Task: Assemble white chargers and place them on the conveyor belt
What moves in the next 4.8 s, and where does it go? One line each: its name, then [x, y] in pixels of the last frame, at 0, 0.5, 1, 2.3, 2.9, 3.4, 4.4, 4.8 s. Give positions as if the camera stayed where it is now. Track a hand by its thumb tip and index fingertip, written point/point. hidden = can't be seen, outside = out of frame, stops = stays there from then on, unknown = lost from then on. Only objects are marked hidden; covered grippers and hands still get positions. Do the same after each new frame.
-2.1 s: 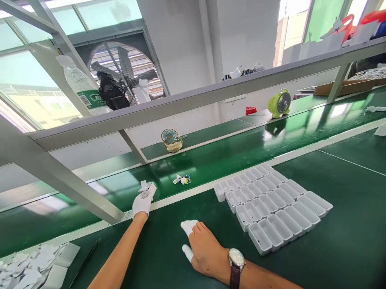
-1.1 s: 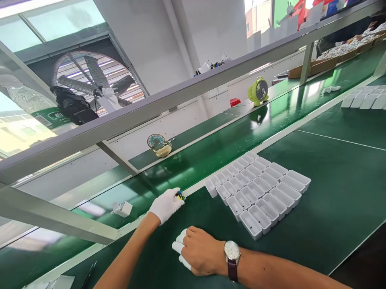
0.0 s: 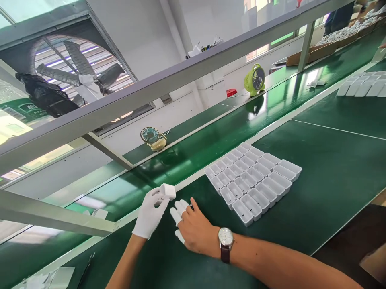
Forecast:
circuit board with white plug cap: [192, 218] [192, 218] [192, 218] [182, 225] [183, 218] [179, 219] [175, 225] [176, 225]
white charger shell: [168, 192] [163, 219] hidden [166, 220] [165, 223] [165, 223] [165, 231] [165, 232]
left hand: [167, 199]/[167, 198] [161, 228]/[160, 233] unknown
right hand: [178, 233]/[179, 225] [182, 216]/[185, 214] [194, 219]/[176, 209] [186, 229]/[172, 218] [184, 225]/[170, 217] [181, 223]/[164, 218] [178, 233]/[162, 220] [178, 233]/[163, 219]

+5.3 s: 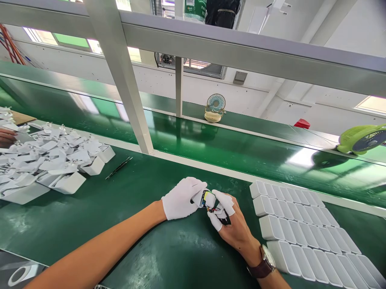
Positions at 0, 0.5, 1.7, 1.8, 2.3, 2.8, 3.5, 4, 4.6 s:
circuit board with white plug cap: [209, 200] [210, 200] [210, 200] [210, 200] [211, 200] [218, 196] [212, 201] [216, 195] [212, 199]
white charger shell: [198, 197] [199, 198] [199, 199] [199, 199] [200, 199] [198, 184] [198, 184] [198, 184] [201, 195]
left hand: [196, 200]/[209, 186] [197, 200]/[208, 186] [200, 203]/[208, 188] [200, 203]/[208, 188] [200, 205]/[208, 189] [197, 205]/[200, 172] [203, 210]/[208, 189] [199, 202]/[198, 172] [201, 203]/[208, 183]
right hand: [215, 212]/[216, 192] [215, 212]/[216, 192] [216, 213]/[216, 193] [216, 212]/[216, 193] [217, 212]/[215, 192] [221, 206]/[228, 186] [215, 212]/[219, 190] [218, 206]/[224, 187] [216, 210]/[220, 190]

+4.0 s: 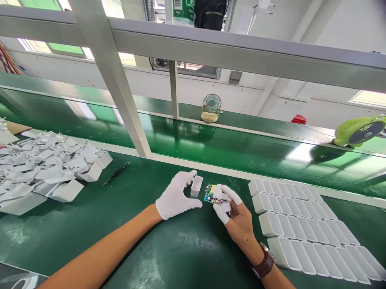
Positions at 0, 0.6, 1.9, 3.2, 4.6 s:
circuit board with white plug cap: [214, 195] [211, 199] [209, 203] [204, 204] [202, 193]
white charger shell: [197, 185] [199, 196] [199, 201] [202, 201] [204, 202]
left hand: [197, 203]/[196, 173] [200, 204]/[206, 183] [196, 204]/[207, 187] [201, 204]/[202, 180] [204, 193]/[204, 183]
right hand: [217, 206]/[222, 187] [214, 210]/[217, 190] [212, 212]/[212, 192] [211, 211]/[204, 197] [211, 210]/[205, 198]

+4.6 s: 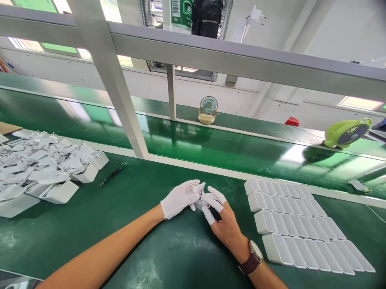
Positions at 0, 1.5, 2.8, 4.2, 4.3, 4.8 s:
left hand: [201, 192]/[201, 182] [198, 200]/[204, 197] [194, 188]/[199, 183] [202, 213]/[206, 190] [202, 212]/[206, 190] [199, 204]/[203, 190]
right hand: [208, 208]/[202, 197] [205, 207]/[197, 196] [203, 205]/[194, 195] [209, 196]/[202, 196] [209, 196]/[201, 196] [207, 201]/[210, 190]

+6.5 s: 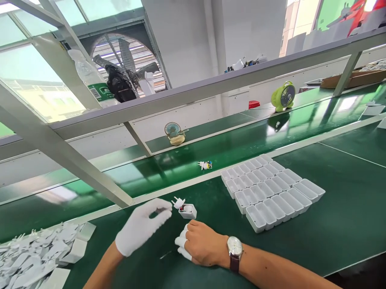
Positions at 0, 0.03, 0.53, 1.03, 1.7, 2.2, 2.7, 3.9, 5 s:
white charger shell: [188, 212] [188, 212] [188, 212] [188, 212] [191, 212] [196, 209] [165, 209] [167, 216] [163, 218]
circuit board with white plug cap: [206, 165] [206, 165] [199, 167] [206, 177] [207, 200] stops
black tweezers: hidden hidden hidden hidden [177, 264] hidden hidden [191, 218] [191, 218]
left hand: [169, 211]/[171, 210] [167, 203]/[169, 201] [194, 177]/[195, 166] [206, 183]/[207, 172] [189, 218]/[181, 188] [196, 224]/[194, 202] [146, 204]/[162, 200] [151, 202]/[166, 204] [151, 205]/[163, 200]
right hand: [181, 251]/[186, 247] [181, 251]/[186, 248] [184, 256]/[190, 254] [187, 255]/[189, 251] [192, 250]/[197, 257] unknown

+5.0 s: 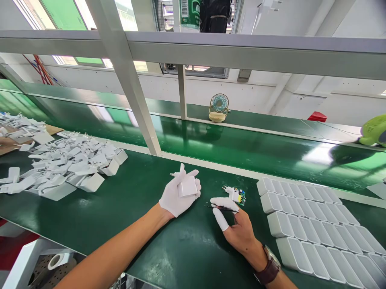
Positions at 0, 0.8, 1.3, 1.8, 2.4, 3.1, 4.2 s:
white charger shell: [188, 187] [190, 192] [192, 192] [197, 197] [199, 199] stops
left hand: [186, 170]/[197, 171] [191, 172]/[199, 180] [193, 174]/[198, 183] [198, 178]/[204, 187] [201, 182]/[207, 190] [205, 184]/[208, 193] [202, 183]/[204, 191]

